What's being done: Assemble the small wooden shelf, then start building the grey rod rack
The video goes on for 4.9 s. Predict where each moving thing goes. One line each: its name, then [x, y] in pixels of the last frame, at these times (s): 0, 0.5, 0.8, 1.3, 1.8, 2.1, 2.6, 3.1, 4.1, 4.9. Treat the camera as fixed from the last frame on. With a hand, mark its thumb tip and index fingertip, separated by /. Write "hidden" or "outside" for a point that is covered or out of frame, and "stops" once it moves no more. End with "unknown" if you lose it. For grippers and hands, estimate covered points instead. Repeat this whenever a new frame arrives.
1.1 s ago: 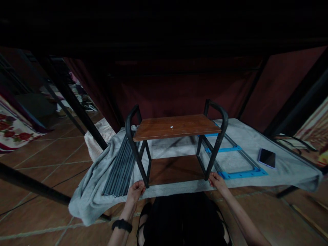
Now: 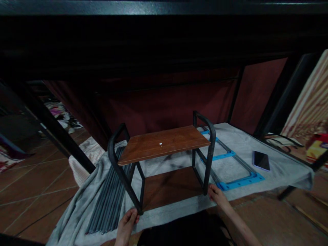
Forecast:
small wooden shelf with black metal frame: [164, 164] [167, 162] [173, 160] [175, 159] [174, 158] [176, 157] [178, 157] [177, 158] [165, 161] [165, 161]
left hand: [139, 210]/[138, 211] [138, 211]/[138, 212] [140, 211]/[141, 213] [137, 218]/[142, 213] [136, 218]/[142, 215] [133, 224]/[141, 214] [133, 223]/[140, 216] [133, 223]/[140, 218] unknown

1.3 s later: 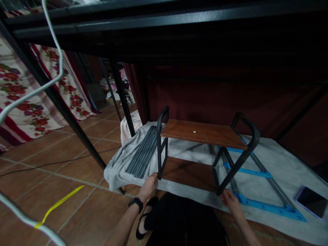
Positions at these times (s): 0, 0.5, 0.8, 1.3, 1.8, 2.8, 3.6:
small wooden shelf with black metal frame: [198, 150] [197, 150] [200, 149] [201, 150] [201, 150] [188, 149] [188, 148]

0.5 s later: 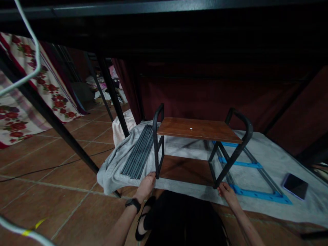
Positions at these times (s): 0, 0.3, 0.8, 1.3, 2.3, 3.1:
small wooden shelf with black metal frame: [194, 146] [196, 146] [198, 146] [197, 147] [185, 146] [185, 146]

